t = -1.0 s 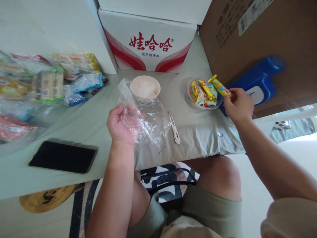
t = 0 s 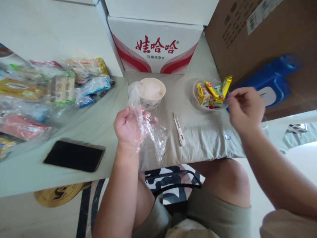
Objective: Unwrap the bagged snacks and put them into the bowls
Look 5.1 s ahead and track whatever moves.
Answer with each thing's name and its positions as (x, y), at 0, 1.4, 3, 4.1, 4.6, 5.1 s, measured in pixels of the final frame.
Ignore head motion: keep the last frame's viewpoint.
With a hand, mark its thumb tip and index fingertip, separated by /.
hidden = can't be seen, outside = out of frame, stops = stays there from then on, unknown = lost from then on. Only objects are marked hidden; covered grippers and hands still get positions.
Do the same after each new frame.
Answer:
clear plastic bag: (148, 124) (179, 131) (175, 130) (181, 137) (177, 148) (179, 128)
left hand: (128, 106)/(131, 117) (161, 117)/(157, 117) (148, 117)/(146, 119) (157, 117)/(150, 121) (173, 130)/(167, 134) (169, 113)/(177, 124)
right hand: (226, 99)/(225, 97) (200, 119)/(202, 109) (207, 120)/(205, 122) (232, 113)/(211, 123) (188, 144)/(172, 125) (188, 126)/(190, 108)

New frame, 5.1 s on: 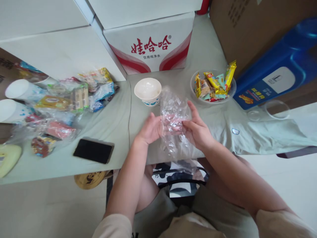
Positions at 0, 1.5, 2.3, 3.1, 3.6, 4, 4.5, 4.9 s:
clear plastic bag: (173, 124) (174, 126) (173, 127) (171, 126) (176, 132) (174, 124) (175, 120) (176, 126)
left hand: (157, 110)/(172, 120) (168, 124)/(163, 127) (173, 125)/(165, 111) (168, 119)/(163, 118) (170, 130)/(169, 128) (172, 125)/(167, 117) (181, 131)/(177, 123) (173, 123)/(170, 120)
right hand: (181, 122)/(187, 102) (187, 121)/(186, 123) (178, 128)/(176, 131) (188, 118)/(182, 115) (187, 122)/(185, 117) (181, 124)/(182, 121) (178, 123)/(174, 116) (181, 123)/(179, 122)

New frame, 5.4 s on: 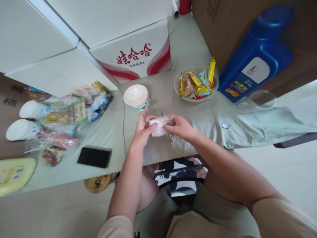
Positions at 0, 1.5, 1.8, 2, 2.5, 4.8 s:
long yellow snack bar: (212, 71) (212, 71) (212, 71) (212, 71) (200, 24) hidden
clear plastic bowl of snacks: (196, 84) (196, 84) (198, 81) (200, 79) (184, 38) hidden
left hand: (159, 126)/(157, 121) (157, 82)/(152, 79) (190, 104)/(193, 85) (192, 103)/(198, 84) (196, 51)/(195, 37) unknown
right hand: (163, 126)/(164, 122) (181, 106)/(176, 109) (206, 94)/(204, 102) (213, 90)/(207, 98) (216, 89)/(213, 97) unknown

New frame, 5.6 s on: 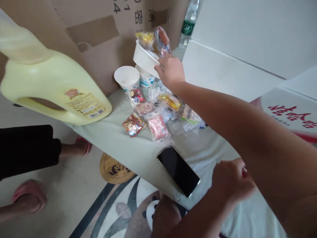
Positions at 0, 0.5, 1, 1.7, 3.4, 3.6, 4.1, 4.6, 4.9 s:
white paper bowl with blue print: (288, 141) (288, 141) (288, 141) (288, 141) outside outside outside outside outside
white paper bowl with blue print: (127, 78) (127, 78) (127, 78) (127, 78) (127, 78) (127, 78) (127, 78) (129, 77) (124, 62)
white rectangular bowl: (148, 59) (218, 90) outside outside stops
clear plastic wrapping bag: hidden hidden hidden (234, 134) outside outside (312, 226) (305, 227) (300, 222)
brown snack packet: hidden hidden hidden (234, 134) outside outside (314, 226) (307, 227) (303, 222)
bagged pale pastry: hidden hidden (231, 133) hidden hidden (217, 129) stops
bagged golden yellow snack: (146, 40) (176, 64) (207, 89) stops
left hand: (258, 178)/(261, 183) (272, 190)/(270, 191) (239, 156)/(239, 149) (238, 140)/(233, 129) outside outside (280, 154)/(280, 154) (162, 81)/(151, 85) (168, 79)/(147, 72)
right hand: (157, 66)/(158, 71) (255, 102)/(244, 111) outside outside outside outside outside/(305, 211) (313, 228)/(306, 219) (303, 222)/(295, 211)

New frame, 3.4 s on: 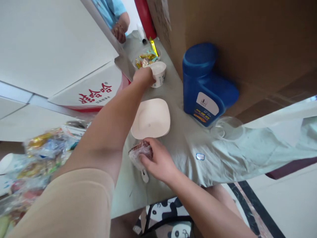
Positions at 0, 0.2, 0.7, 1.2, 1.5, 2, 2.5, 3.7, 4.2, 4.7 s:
white paper bowl with blue print: (157, 73) (154, 66) (155, 68) (156, 70) (156, 71) (156, 71) (156, 71) hidden hidden hidden
white paper bowl with blue print: (3, 189) (3, 189) (3, 189) outside outside (97, 135) (119, 124) stops
white utility knife: (144, 173) (144, 173) (144, 173) (144, 173) (144, 173) (144, 173) (144, 173) (140, 162) (144, 154) (145, 154)
clear plastic wrapping bag: (140, 153) (147, 147) (146, 170) (142, 177) (146, 171) (137, 173) (126, 167) (104, 159) (113, 162) (113, 169)
brown snack packet: (141, 151) (148, 146) (148, 169) (140, 177) (145, 172) (140, 171) (129, 166) (107, 161) (115, 162) (123, 172)
left hand: (153, 83)/(151, 78) (157, 79)/(151, 71) (71, 167)/(74, 164) (8, 177)/(13, 182) outside (95, 154)/(101, 135) (126, 174)/(123, 153) (104, 165)/(99, 155) (116, 166)/(112, 159) (99, 164)/(107, 165)
right hand: (142, 156)/(141, 143) (147, 150)/(146, 139) (140, 171)/(148, 159) (139, 176)/(143, 169) (142, 173)/(147, 163) (137, 174)/(137, 162) (129, 165)/(130, 153) (137, 164)/(138, 158) (137, 166)/(135, 159) (127, 177)/(127, 158)

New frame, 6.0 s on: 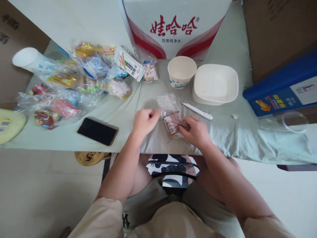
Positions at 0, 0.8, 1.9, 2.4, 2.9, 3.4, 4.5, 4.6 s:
clear plastic wrapping bag: (169, 114) (172, 118) (153, 112) (165, 121) (181, 119) (175, 114) (171, 117) (171, 117)
brown snack packet: (173, 124) hidden (211, 90) stops
left hand: (160, 109)/(151, 121) (161, 107)/(159, 113) (138, 95)/(136, 107) (153, 97)/(156, 108) (162, 98)/(170, 109) (160, 100)/(157, 104) (147, 98)/(142, 94) (145, 96)/(138, 90)

